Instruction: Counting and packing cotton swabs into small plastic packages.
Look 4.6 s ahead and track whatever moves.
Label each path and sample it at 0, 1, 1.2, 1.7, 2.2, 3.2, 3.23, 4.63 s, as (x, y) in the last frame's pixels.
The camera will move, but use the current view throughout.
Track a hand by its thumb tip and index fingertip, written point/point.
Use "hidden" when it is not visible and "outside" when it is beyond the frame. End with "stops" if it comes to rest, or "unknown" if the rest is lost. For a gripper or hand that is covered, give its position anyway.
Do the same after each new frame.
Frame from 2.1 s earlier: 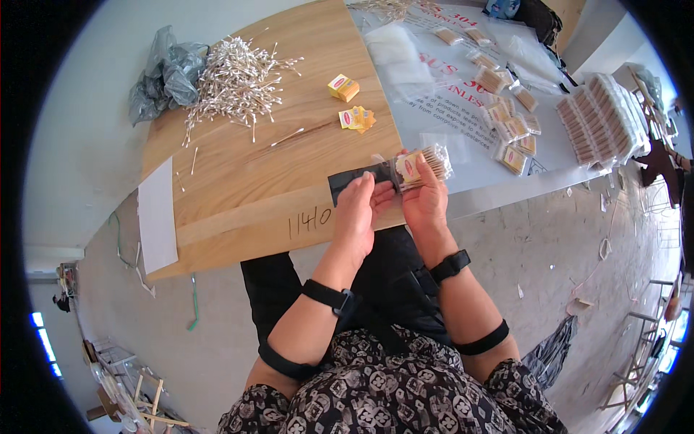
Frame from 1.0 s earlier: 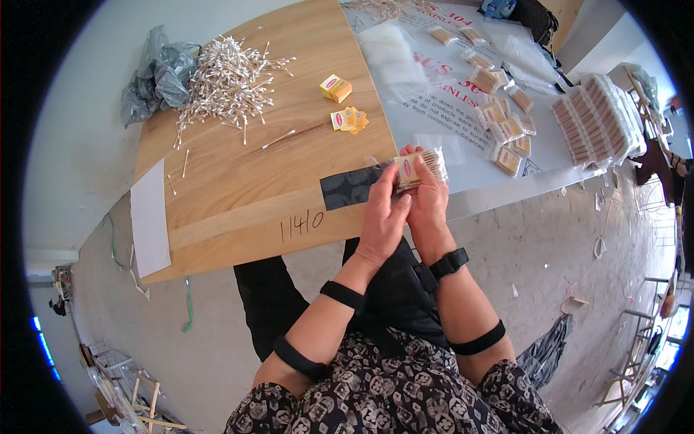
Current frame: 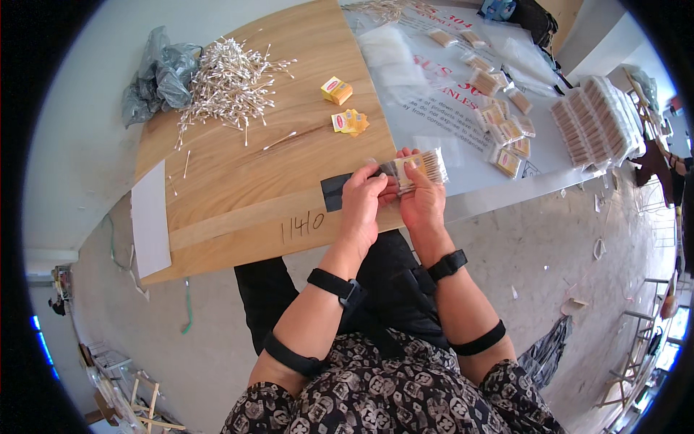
cotton swab packet with yellow label: (419, 170) (462, 172) (464, 182) (363, 212) (311, 221) (309, 218) (310, 217) (303, 214)
left hand: (381, 174)/(376, 163) (392, 183)/(385, 169) (396, 189)/(395, 167) (346, 227)/(349, 213) (293, 224)/(291, 226) (302, 207)/(303, 206) (302, 207)/(303, 206) (288, 207)/(289, 199)
right hand: (407, 162)/(413, 150) (454, 160)/(455, 153) (462, 169)/(456, 163) (370, 187)/(358, 193) (320, 218)/(316, 207) (309, 207)/(309, 202) stops

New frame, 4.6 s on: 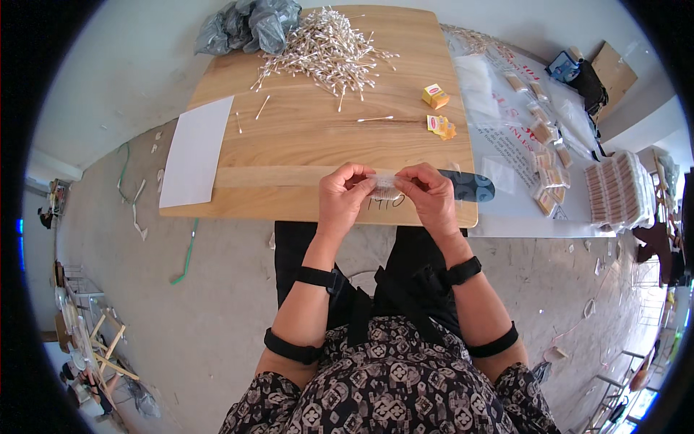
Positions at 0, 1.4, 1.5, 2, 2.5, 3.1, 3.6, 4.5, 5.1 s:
cotton swab packet with yellow label: (385, 190) (379, 189) (380, 188) (387, 206) (390, 207) (391, 206) (387, 206) (399, 209) (401, 209)
left hand: (372, 179)/(375, 173) (368, 181)/(368, 179) (368, 182)/(368, 179) (363, 222)/(371, 216) (376, 238)/(374, 235) (397, 228)/(396, 227) (378, 226)/(372, 226) (392, 232)/(389, 233) (388, 230)/(385, 223)
right hand: (396, 184)/(397, 179) (381, 182)/(388, 178) (389, 182)/(394, 178) (419, 211)/(414, 226) (402, 230)/(402, 235) stops

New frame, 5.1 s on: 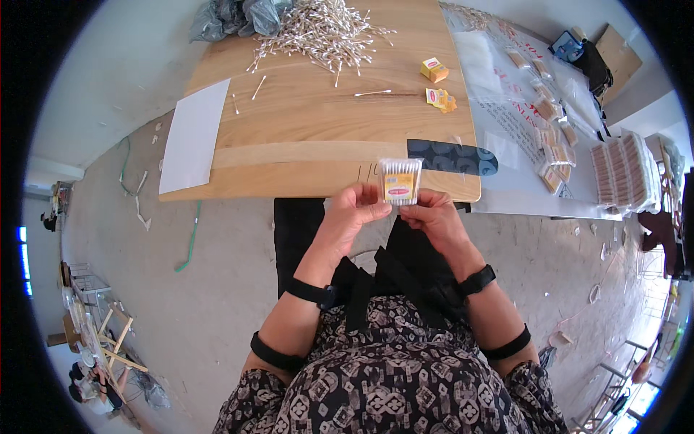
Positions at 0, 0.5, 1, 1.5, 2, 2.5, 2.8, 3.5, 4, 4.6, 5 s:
cotton swab packet with yellow label: (400, 182) (400, 200) (395, 205) (381, 174) (435, 187) (551, 144) (556, 154) stops
empty clear plastic bag: (502, 151) (502, 151) (502, 151) (502, 151) (502, 151) (502, 151) (502, 151) (505, 143) (486, 142) (410, 153) (410, 158)
left hand: (387, 204)/(384, 197) (404, 212)/(401, 190) (413, 219)/(409, 186) (391, 204)/(392, 196) (420, 210)/(412, 211) (400, 170)/(393, 170) (401, 170)/(393, 170) (401, 170)/(393, 171) (417, 161)/(410, 158) (408, 165)/(401, 167) (405, 162)/(400, 169)
right hand: (400, 208)/(401, 208) (401, 203)/(401, 201) (396, 206)/(393, 200) (394, 206)/(392, 204) (447, 214)/(456, 222) (549, 159)/(551, 161) (509, 157)/(511, 157) (514, 152)/(514, 155) (488, 145)/(488, 147) (407, 159)/(416, 164) (423, 158)/(422, 161)

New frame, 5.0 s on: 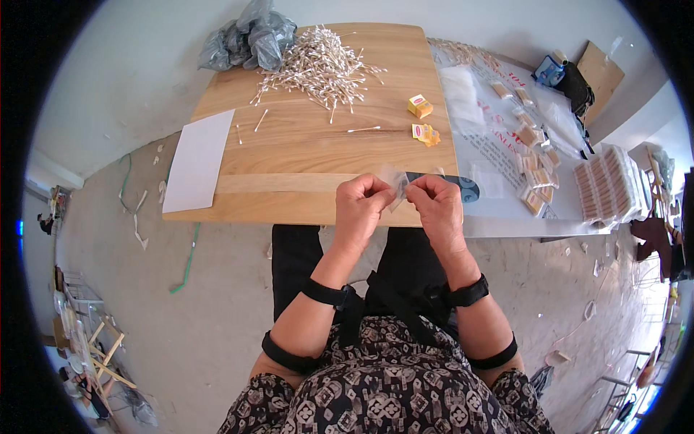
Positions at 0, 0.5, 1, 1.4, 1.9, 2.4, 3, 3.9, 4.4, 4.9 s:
empty clear plastic bag: (395, 187) (427, 178) (501, 174) (493, 183) (481, 188) (467, 189) stops
single cotton swab: (364, 129) (364, 129) (364, 129) (364, 129) (364, 129) (364, 129) (363, 130) (360, 174) hidden hidden
left hand: (392, 192)/(388, 198) (412, 172)/(412, 172) (473, 173)/(476, 171) (466, 178)/(473, 176) (454, 177)/(455, 178) (443, 175)/(440, 176) (392, 158)/(391, 132) (266, 138)/(246, 130) (349, 185)/(356, 160) (335, 109)/(339, 90)
right hand: (408, 188)/(408, 191) (425, 197)/(428, 205) (488, 189)/(483, 193) (481, 195)/(475, 199) (467, 200)/(463, 205) (441, 206)/(443, 215) (456, 223)/(461, 226) (374, 183)/(377, 178) (369, 184)/(373, 179) (370, 187)/(373, 180)

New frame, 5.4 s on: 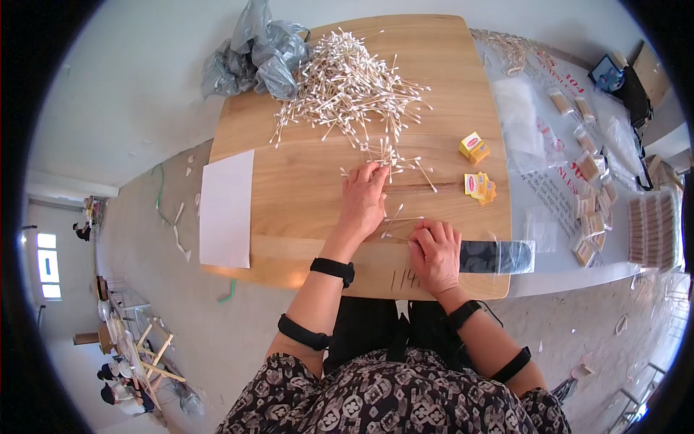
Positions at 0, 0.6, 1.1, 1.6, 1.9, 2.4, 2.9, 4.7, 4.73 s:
small bunch of cotton swabs: (382, 161) (389, 175) (401, 188) (406, 224) (405, 226) (406, 227) (407, 228) (401, 231) (401, 231)
left hand: (379, 193)/(384, 166) (392, 211)/(403, 192) (400, 186)/(405, 179) (387, 238)/(392, 217) (389, 242)/(393, 218) (390, 242)/(393, 214) (399, 253)/(390, 219) (392, 218)/(393, 209) (393, 216)/(394, 206)
right hand: (414, 244)/(417, 238) (412, 245)/(417, 234) (412, 249)/(420, 233) (420, 244)/(421, 229) (410, 243)/(412, 225) (410, 243)/(419, 226) (413, 243)/(420, 222) (406, 246)/(405, 223) (406, 245)/(405, 223)

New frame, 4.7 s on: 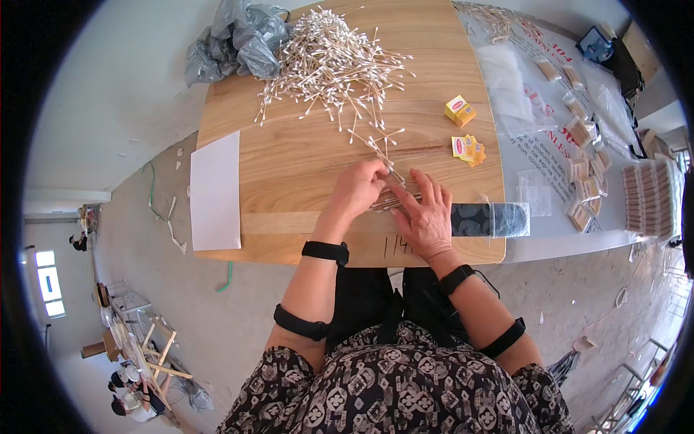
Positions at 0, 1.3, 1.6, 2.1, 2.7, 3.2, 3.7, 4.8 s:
small bunch of cotton swabs: (393, 199) (386, 196) (385, 196) (386, 196) (389, 197) (383, 198) (406, 205) (401, 197)
left hand: (383, 183)/(384, 173) (375, 163)/(376, 164) (364, 150)/(367, 148) (380, 168)/(376, 167) (382, 171)/(380, 170) (356, 171)/(359, 167) (407, 227)/(398, 188) (388, 198)/(380, 167)
right hand: (398, 212)/(396, 189) (388, 213)/(397, 180) (390, 215)/(394, 185) (390, 218)/(395, 189) (389, 219)/(398, 184) (385, 216)/(397, 180) (421, 203)/(424, 171) (425, 195)/(426, 180)

